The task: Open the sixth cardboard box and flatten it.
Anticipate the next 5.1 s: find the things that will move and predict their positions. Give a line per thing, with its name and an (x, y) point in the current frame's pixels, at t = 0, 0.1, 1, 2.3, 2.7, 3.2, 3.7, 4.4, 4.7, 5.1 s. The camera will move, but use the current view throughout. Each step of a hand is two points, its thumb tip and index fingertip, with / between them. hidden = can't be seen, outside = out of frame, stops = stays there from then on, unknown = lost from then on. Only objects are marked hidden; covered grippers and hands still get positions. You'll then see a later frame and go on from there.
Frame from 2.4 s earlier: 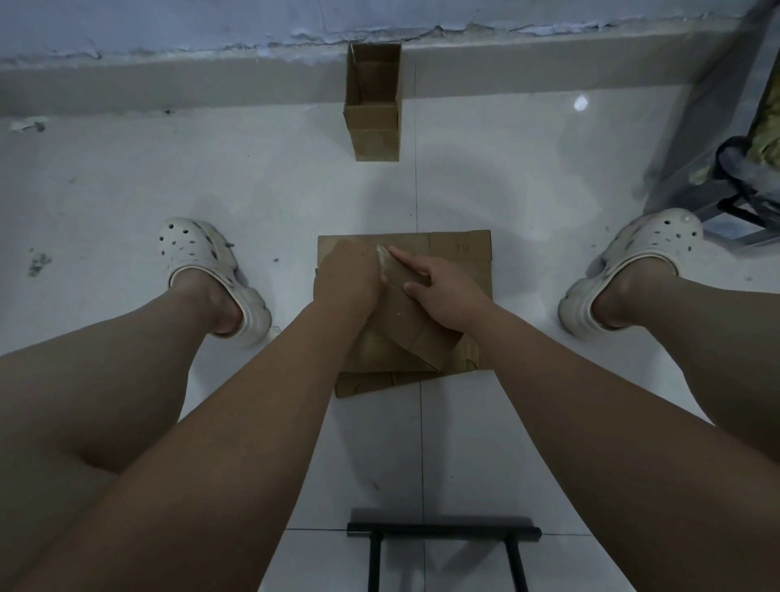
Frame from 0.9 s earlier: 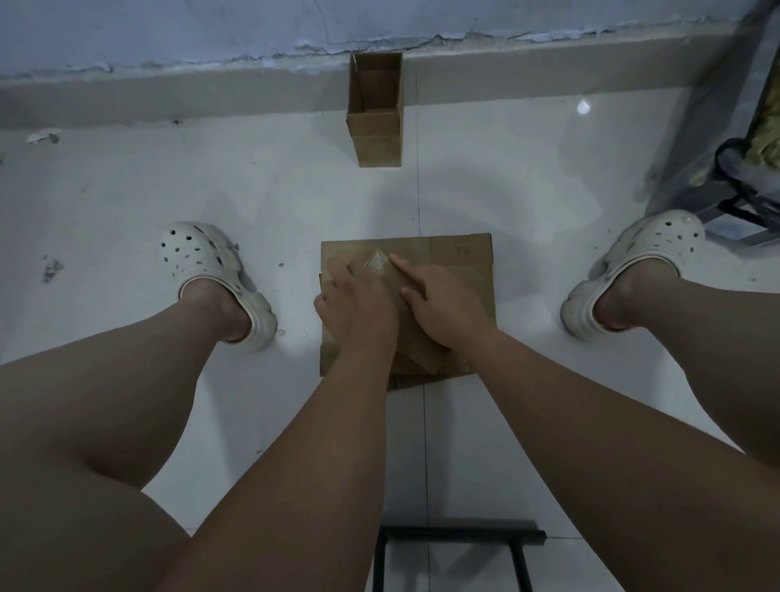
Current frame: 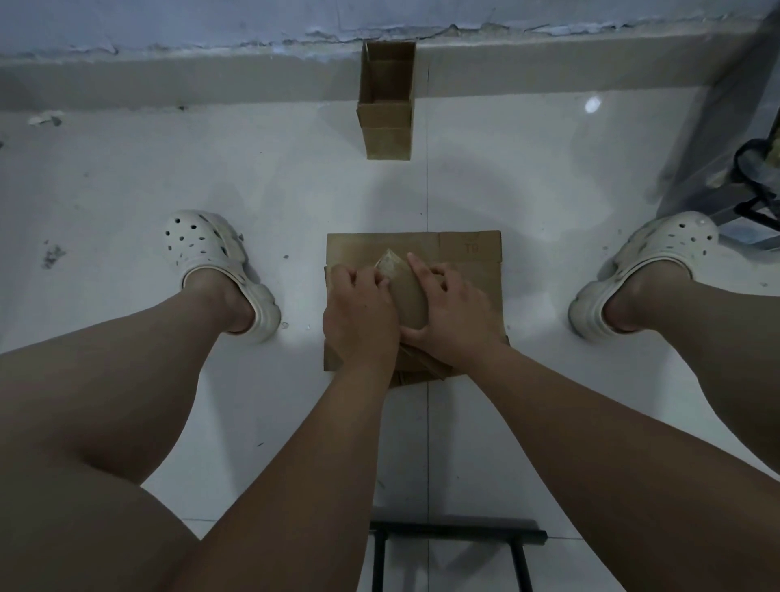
small taped cardboard box: (408, 305) (409, 306) (407, 306) (411, 303) (408, 300) (414, 307) (424, 277) (435, 289) stops
strip of clear packing tape: (388, 262) (388, 261) (387, 262) hidden (385, 260) (390, 267) (411, 260) (418, 273) (412, 272) (403, 269)
left hand: (380, 279)/(374, 281) (377, 278)/(371, 281) (390, 262)/(364, 265) (394, 248)/(376, 259) (369, 266)/(364, 282) (373, 265)/(358, 285) (401, 243)/(395, 283) (419, 276)/(403, 303) (411, 284)/(408, 306) (396, 249)/(400, 257)
right hand: (387, 323)/(413, 251) (389, 322)/(412, 250) (385, 321)/(410, 250) (388, 320)/(415, 255) (385, 319)/(414, 257) (407, 326)/(425, 247) (418, 309)/(442, 228) (429, 322)/(459, 244) (430, 321)/(452, 244) (434, 326)/(451, 250)

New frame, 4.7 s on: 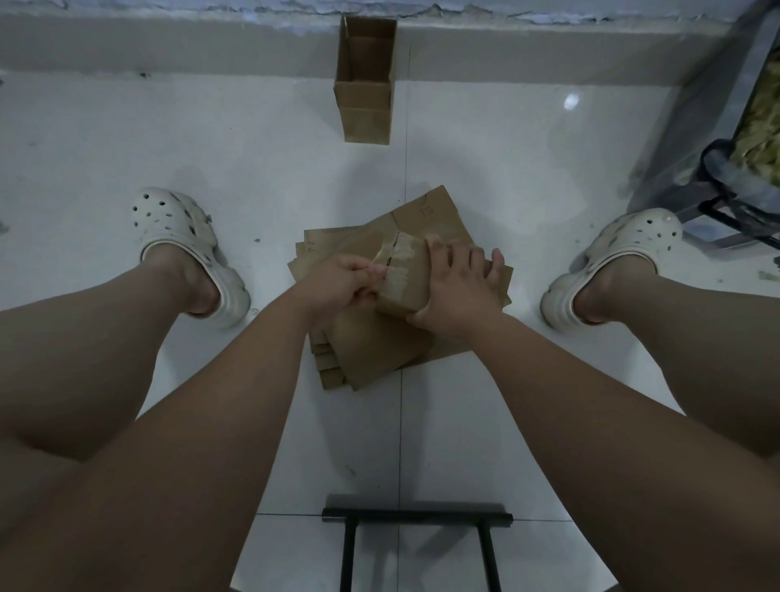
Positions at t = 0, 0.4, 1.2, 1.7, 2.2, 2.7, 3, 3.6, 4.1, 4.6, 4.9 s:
strip of clear packing tape: (386, 259) (378, 256) (394, 249) (395, 250) (394, 250) (374, 252) (383, 252) (390, 256) (400, 253) (404, 251) hidden
left hand: (385, 271)/(381, 294) (370, 234)/(374, 243) (399, 215)/(398, 218) (397, 241)/(400, 228) (394, 225)/(389, 235) (348, 244)/(359, 230) (372, 235)/(368, 245) (361, 266)/(377, 249) (387, 247)/(393, 245) (376, 240)/(385, 243) (362, 259)/(369, 254)

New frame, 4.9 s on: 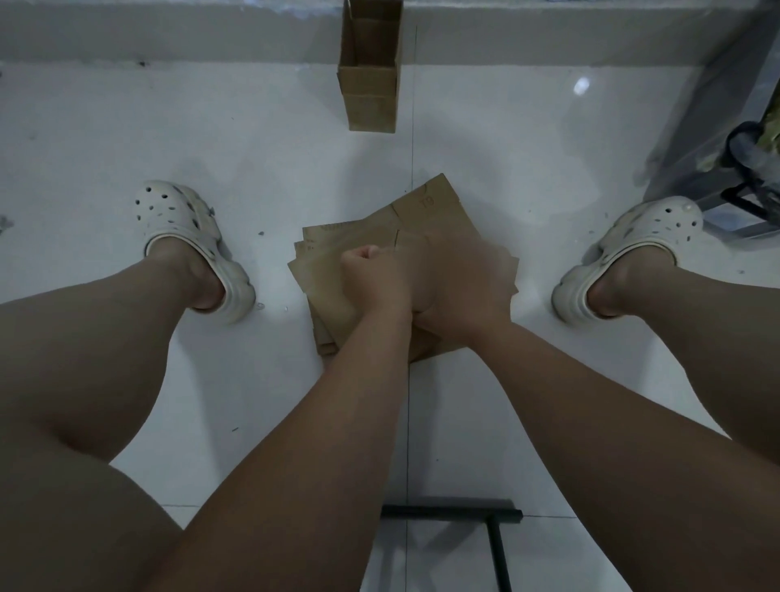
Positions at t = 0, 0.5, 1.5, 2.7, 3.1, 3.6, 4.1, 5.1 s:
small taped cardboard box: (423, 275) (424, 267) (436, 262) (412, 262) stops
left hand: (367, 253)/(374, 248) (408, 240)/(397, 233) (427, 224)/(428, 206) (391, 244)/(387, 246) (397, 252)/(411, 220) (395, 248)/(396, 244) (393, 250)/(394, 247) (399, 258)/(379, 254)
right hand: (405, 305)/(431, 233) (406, 302)/(435, 224) (432, 281)/(468, 202) (397, 291)/(431, 210) (400, 284)/(431, 201) (399, 285)/(432, 204) (393, 291)/(426, 213) (390, 290)/(427, 213)

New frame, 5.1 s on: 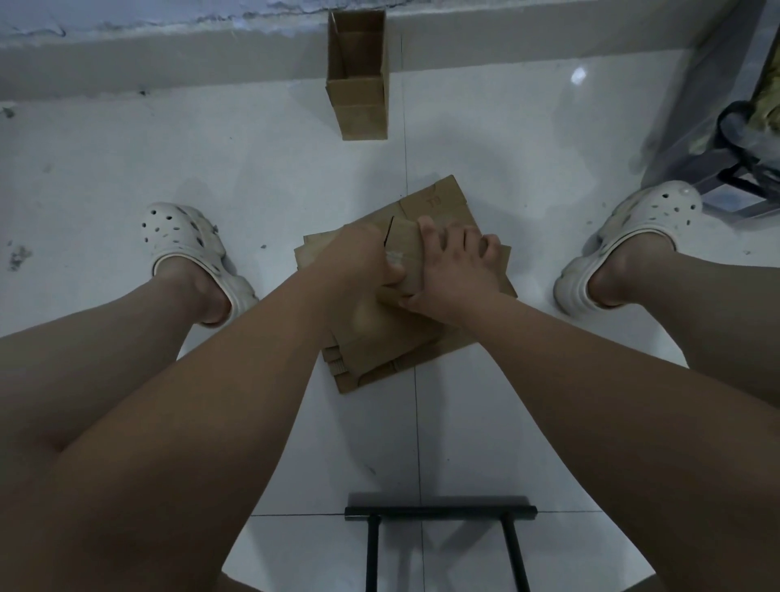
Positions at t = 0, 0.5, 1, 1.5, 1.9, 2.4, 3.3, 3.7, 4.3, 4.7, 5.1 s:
small taped cardboard box: (408, 261) (409, 260) (406, 259) (407, 259) (404, 258) (404, 261) (416, 233) (423, 236) (432, 227) (436, 225) (441, 231)
strip of clear packing tape: (395, 259) (396, 258) (392, 256) (396, 256) (388, 254) (383, 254) (413, 219) (414, 226) (422, 217) (432, 214) (427, 221)
left hand: (397, 261)/(378, 258) (383, 245)/(374, 264) (398, 261)/(374, 273) (389, 252)/(382, 261) (358, 247)/(369, 250) (352, 243)/(373, 247) (386, 207)/(399, 203) (380, 210)/(395, 204) (396, 205)/(410, 203) (397, 203)/(410, 197) (401, 202)/(417, 198)
right hand: (391, 293)/(423, 214) (394, 293)/(424, 215) (396, 290)/(422, 213) (395, 284)/(423, 214) (395, 291)/(425, 213) (392, 292)/(425, 213) (436, 271)/(447, 179) (451, 277)/(458, 185) (432, 222)/(464, 157) (451, 212)/(468, 161) (474, 218)/(486, 178)

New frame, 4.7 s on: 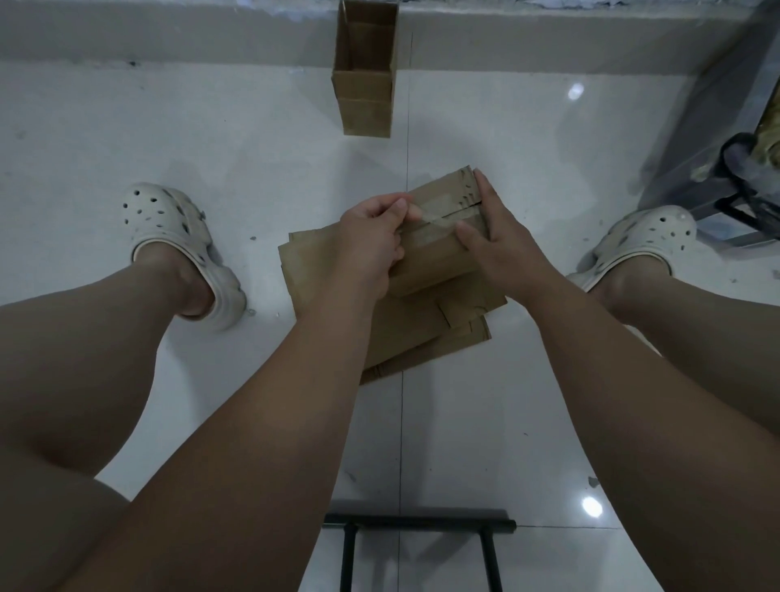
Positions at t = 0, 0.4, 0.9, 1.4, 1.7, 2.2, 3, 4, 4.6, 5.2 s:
small taped cardboard box: (436, 232) (440, 238) (423, 236) (427, 239) (418, 235) (420, 242) (399, 236) (376, 252) (372, 257) (408, 280)
strip of clear packing tape: (434, 221) (429, 227) hidden hidden hidden (370, 240) hidden (361, 211) (361, 216) (398, 227)
left hand: (399, 206)/(413, 201) (403, 206)/(420, 203) (439, 233)/(431, 233) (419, 206)/(423, 220) (387, 200)/(390, 214) (328, 201)/(337, 210) (352, 197)/(364, 188) (335, 236)/(336, 220) (320, 237)/(326, 243) (377, 235)/(370, 224)
right hand: (454, 220)/(475, 169) (476, 228)/(491, 188) (458, 241)/(449, 203) (440, 235)/(431, 211) (390, 252)/(408, 205) (407, 250)/(399, 197) (341, 259)/(373, 204) (350, 273)/(379, 184) (362, 266)/(388, 189) (372, 280)/(440, 216)

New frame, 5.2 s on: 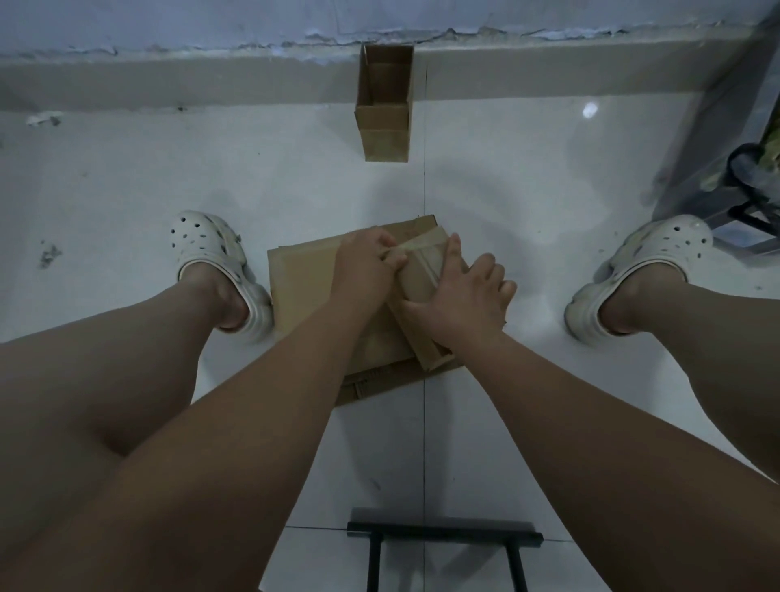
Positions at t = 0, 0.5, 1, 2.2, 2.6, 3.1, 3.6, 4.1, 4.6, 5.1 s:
small taped cardboard box: (427, 290) (409, 279) (420, 280) (422, 286) (416, 284) (401, 290) (395, 290) (402, 299) stops
strip of clear packing tape: (417, 242) (395, 233) (403, 238) (409, 240) (390, 238) (382, 209) (362, 218) (327, 201) hidden hidden
left hand: (398, 250)/(391, 240) (357, 249)/(355, 241) (365, 237)/(366, 243) (407, 243)/(395, 244) (402, 239)/(387, 242) (377, 209)/(382, 198) (354, 220)/(362, 218) (333, 195)/(354, 214) (357, 249)/(372, 261) (401, 268)/(381, 271)
right hand: (393, 291)/(455, 231) (374, 288)/(435, 220) (402, 306)/(445, 228) (409, 318)/(446, 238) (407, 319)/(443, 238) (400, 330)/(424, 242) (393, 334)/(423, 253) (398, 339)/(433, 264) stops

